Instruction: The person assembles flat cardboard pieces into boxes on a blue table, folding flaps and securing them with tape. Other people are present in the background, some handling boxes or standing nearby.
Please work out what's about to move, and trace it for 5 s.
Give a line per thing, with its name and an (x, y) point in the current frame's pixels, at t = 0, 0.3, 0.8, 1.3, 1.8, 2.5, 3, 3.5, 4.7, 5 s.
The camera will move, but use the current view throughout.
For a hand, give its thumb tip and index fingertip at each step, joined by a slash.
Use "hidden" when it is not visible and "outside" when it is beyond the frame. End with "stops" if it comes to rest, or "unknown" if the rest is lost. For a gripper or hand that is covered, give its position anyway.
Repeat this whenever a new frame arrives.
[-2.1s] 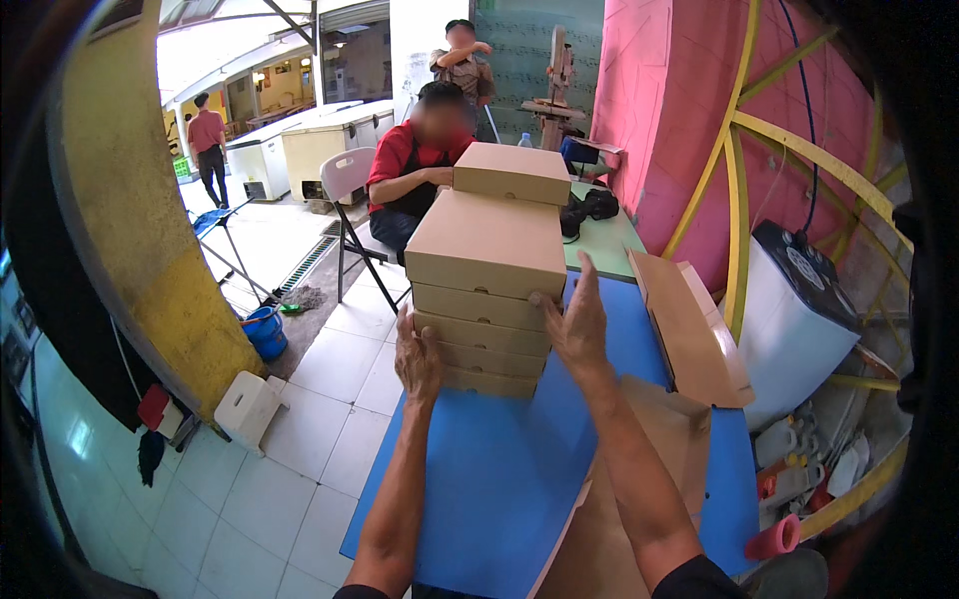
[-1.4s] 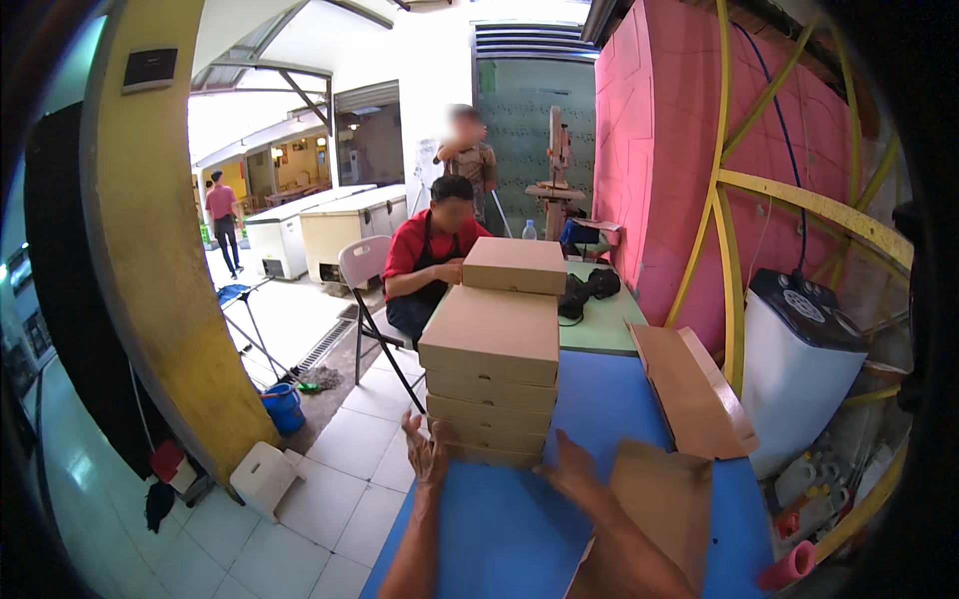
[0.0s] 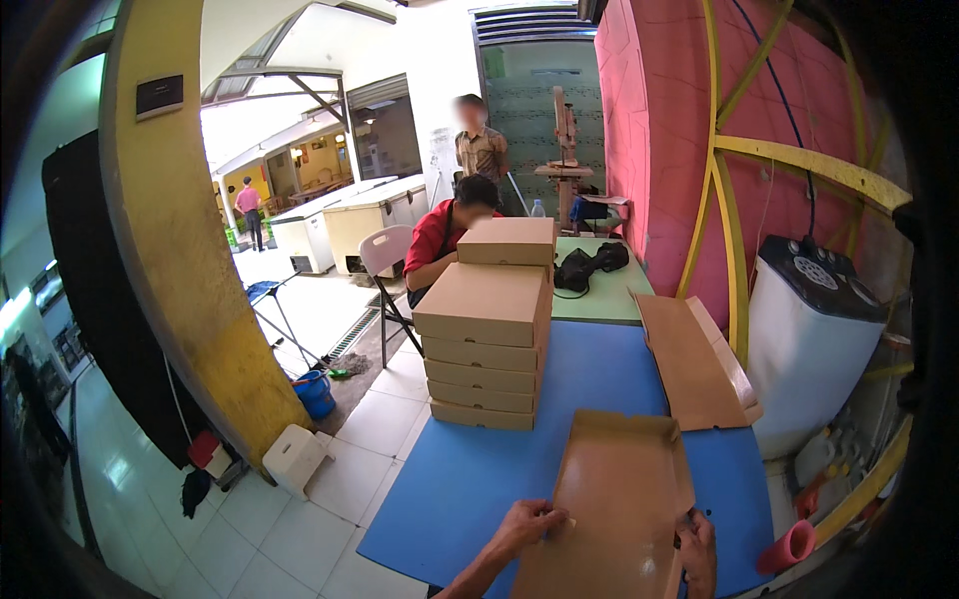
brown cardboard box with hinged lid: (617, 517) (638, 501) (631, 542) (576, 495) (565, 490) (560, 499) (577, 495) (557, 494) (575, 487) (569, 496)
left hand: (565, 512)/(558, 522) (559, 524)/(555, 518) (534, 551)/(528, 545) (508, 535)/(493, 520) (615, 530)/(612, 530) (592, 540)/(592, 539) (595, 535)/(596, 537) (593, 530)/(596, 533) (516, 513)/(511, 499) (521, 527)/(517, 501)
right hand: (678, 513)/(676, 514) (681, 526)/(683, 519) (669, 542)/(672, 536) (620, 537)/(627, 527) (609, 546)/(608, 533) (615, 536)/(619, 524) (607, 537)/(610, 527) (616, 528)/(623, 516) (650, 512)/(651, 500) (582, 523)/(586, 514)

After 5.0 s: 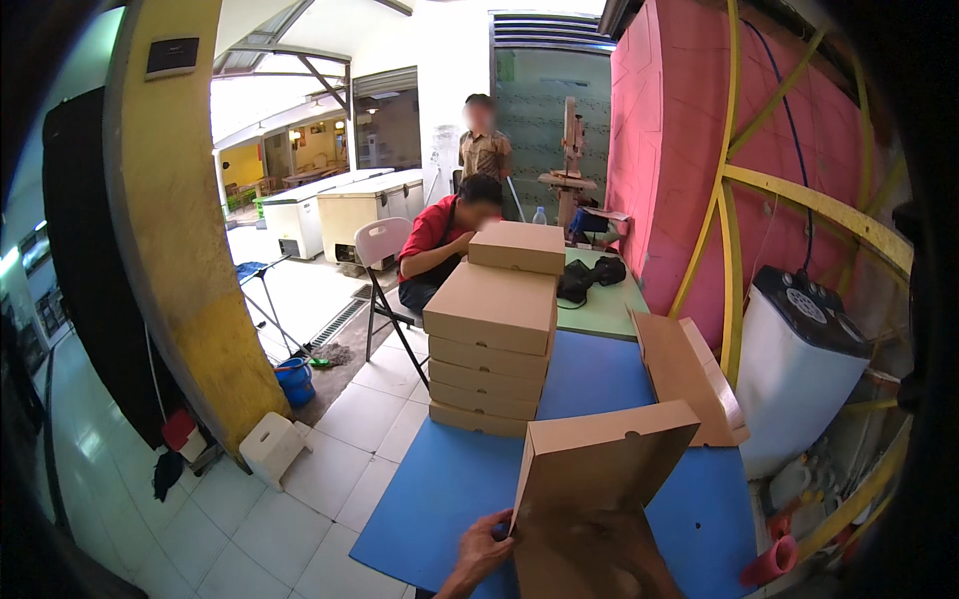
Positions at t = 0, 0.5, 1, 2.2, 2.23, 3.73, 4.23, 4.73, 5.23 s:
brown cardboard box with hinged lid: (592, 506) (591, 493) (592, 491) (592, 500) (591, 503) (583, 509) (539, 534) (523, 521) (514, 523)
left hand: (517, 534)/(512, 508) (518, 542)/(511, 507) (516, 530)/(501, 516) (512, 539)/(500, 523) (513, 537)/(500, 522) (496, 528)/(503, 504) (442, 548)/(452, 505) (453, 572)/(446, 547) (443, 582)/(444, 552)
right hand: (581, 532)/(584, 523) (522, 520)/(519, 522) (513, 538)/(517, 532) (519, 533)/(518, 532) (518, 534)/(517, 532) (638, 526)/(642, 517) (627, 550)/(634, 518) (575, 585)/(587, 550) (557, 585)/(565, 552)

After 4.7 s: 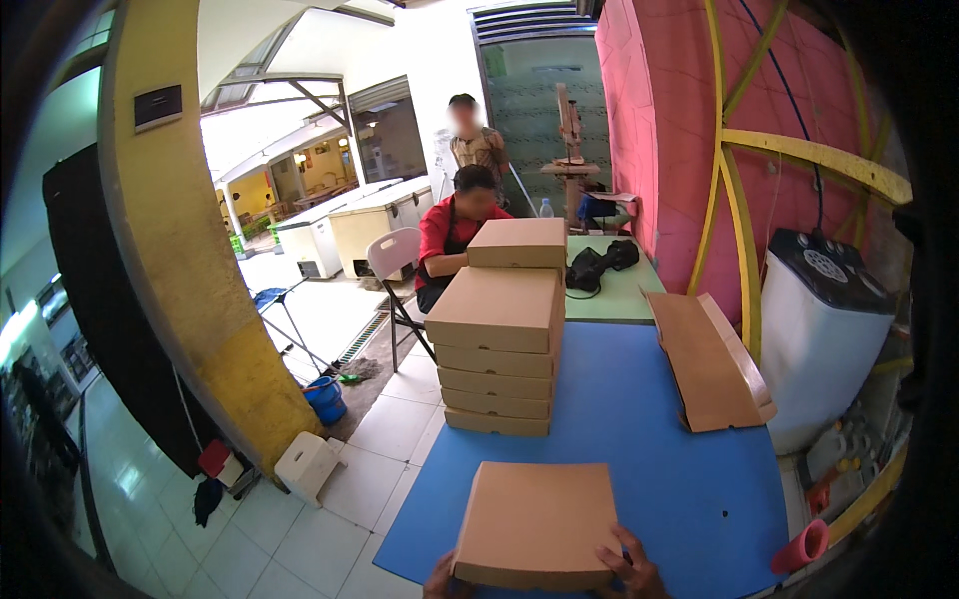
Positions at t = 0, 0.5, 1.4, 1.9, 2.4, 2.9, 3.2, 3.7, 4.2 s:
brown cardboard box with hinged lid: (539, 521) (531, 523) (520, 517) (533, 294) (510, 211) (517, 225) stops
left hand: (473, 574)/(467, 551) (463, 585)/(464, 555) (451, 574)/(450, 545) (460, 554)/(450, 539) (449, 554)/(447, 555) (450, 558)/(447, 554) (445, 555)/(444, 554) (442, 550)/(440, 551) (433, 548)/(429, 545)
right hand: (594, 584)/(603, 549) (577, 584)/(581, 551) (577, 568)/(564, 557) (624, 326)/(616, 306) (554, 222)/(537, 199) (559, 234)/(546, 216) (548, 233)/(549, 208) (680, 401)/(689, 398) (685, 400)/(683, 399)

